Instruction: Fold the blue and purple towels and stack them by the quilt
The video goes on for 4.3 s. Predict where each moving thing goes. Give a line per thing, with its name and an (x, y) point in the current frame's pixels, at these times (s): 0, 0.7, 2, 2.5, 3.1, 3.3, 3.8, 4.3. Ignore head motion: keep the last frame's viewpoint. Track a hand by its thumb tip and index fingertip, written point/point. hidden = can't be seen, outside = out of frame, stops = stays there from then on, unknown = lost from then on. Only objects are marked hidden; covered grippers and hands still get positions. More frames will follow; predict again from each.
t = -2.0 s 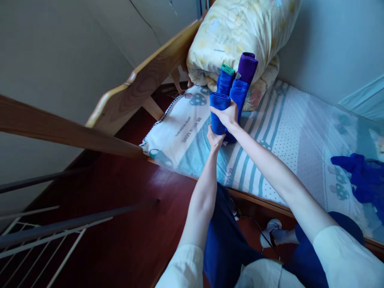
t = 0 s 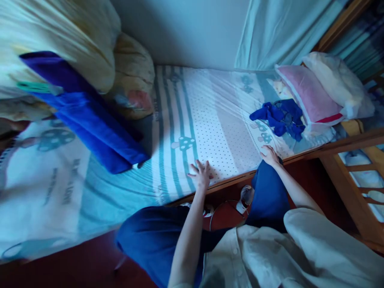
blue towel with white tag: (265, 114) (270, 113) (273, 187) (318, 208) (313, 232) (270, 208) (265, 256) (281, 251)
left hand: (213, 174)/(207, 161) (212, 176)/(206, 161) (254, 200)/(261, 197) (295, 223)/(295, 210) (241, 193)/(248, 185) (222, 198)/(231, 187) (257, 222)/(269, 206) (246, 237)/(258, 228)
right hand: (262, 152)/(260, 147) (272, 126)/(269, 123) (271, 218)/(269, 225) (311, 225)/(311, 235) (346, 228)/(346, 235) (354, 212)/(354, 217) (274, 231)/(269, 218) (266, 234)/(262, 230)

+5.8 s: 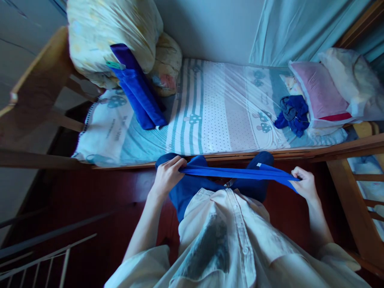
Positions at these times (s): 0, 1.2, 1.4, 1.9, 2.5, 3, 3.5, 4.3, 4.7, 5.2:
blue towel with white tag: (237, 173) (214, 184) (219, 170) (218, 173) (233, 115) (225, 121) (221, 132) (220, 134) (216, 136) (215, 135)
left hand: (178, 169)/(183, 168) (117, 192)/(117, 195) (117, 166)/(118, 168) unknown
right hand: (287, 175)/(299, 181) (304, 178)/(309, 183) (310, 163)/(316, 167) (321, 164)/(316, 165) (304, 105)/(301, 104) (274, 131)/(269, 131) (266, 145)/(262, 145) (244, 147)/(242, 144) (203, 140)/(199, 134) (239, 135)/(236, 131)

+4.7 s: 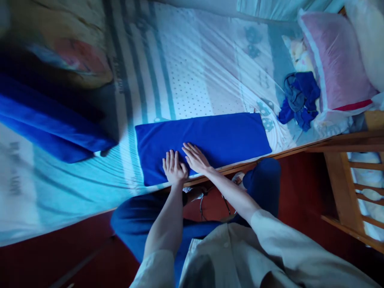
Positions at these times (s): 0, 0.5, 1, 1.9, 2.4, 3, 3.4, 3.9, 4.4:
blue towel with white tag: (204, 145) (203, 144) (203, 143) (205, 141) (212, 141) stops
left hand: (182, 162)/(176, 150) (181, 164)/(175, 150) (181, 164)/(175, 151) (183, 162)/(178, 150) (181, 162)/(177, 149) (176, 153)/(181, 144) (153, 159)/(152, 147) (183, 137)/(179, 126) (193, 140)/(188, 130)
right hand: (186, 156)/(179, 148) (235, 140)/(231, 133) (258, 134)/(258, 125) (207, 145)/(211, 133) (207, 146)/(211, 135) stops

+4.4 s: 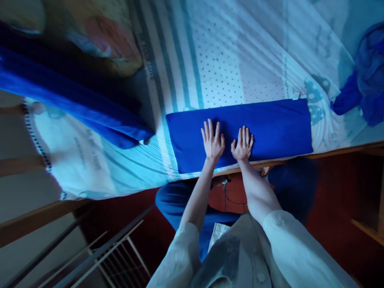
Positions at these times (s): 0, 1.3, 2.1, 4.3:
blue towel with white tag: (241, 134) (229, 139) (230, 138) (241, 135)
left hand: (222, 133)/(217, 121) (229, 137)/(226, 125) (228, 138)/(225, 124) (244, 119)/(244, 112)
right hand: (234, 140)/(239, 127) (282, 111)/(289, 100) (291, 105)/(301, 97) (243, 160)/(242, 162)

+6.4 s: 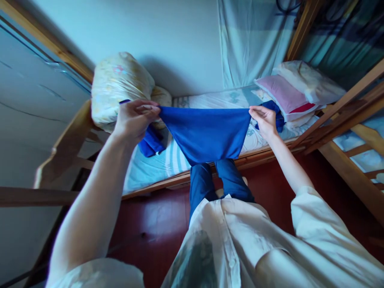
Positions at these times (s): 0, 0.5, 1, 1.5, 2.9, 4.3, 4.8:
blue towel with white tag: (207, 133) (207, 130) (209, 142) (198, 116) (211, 147) (212, 152) (212, 155)
left hand: (161, 109)/(155, 105) (164, 117)/(161, 112) (175, 126)/(174, 126) (170, 114)/(170, 113) (191, 166)/(194, 166) (193, 140)/(196, 138) (192, 137)/(194, 137)
right hand: (247, 109)/(247, 107) (244, 112)/(247, 109) (230, 117)/(233, 117) (219, 110)/(221, 110) (231, 156)/(230, 157) (228, 150)/(227, 152) (225, 136)/(224, 136)

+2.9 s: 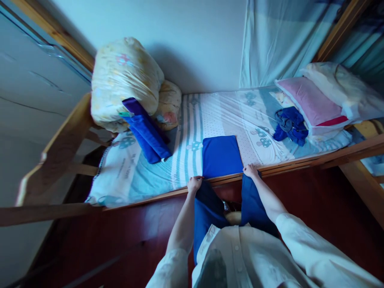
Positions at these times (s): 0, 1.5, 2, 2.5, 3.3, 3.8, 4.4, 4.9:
left hand: (200, 178)/(202, 177) (202, 146)/(205, 144) (202, 142)/(204, 141) unknown
right hand: (245, 170)/(243, 170) (243, 164)/(241, 165) (238, 145)/(237, 144) (232, 136)/(232, 138) (230, 138)/(232, 137) (221, 144)/(222, 137) (226, 153)/(227, 146) (235, 175)/(233, 167)

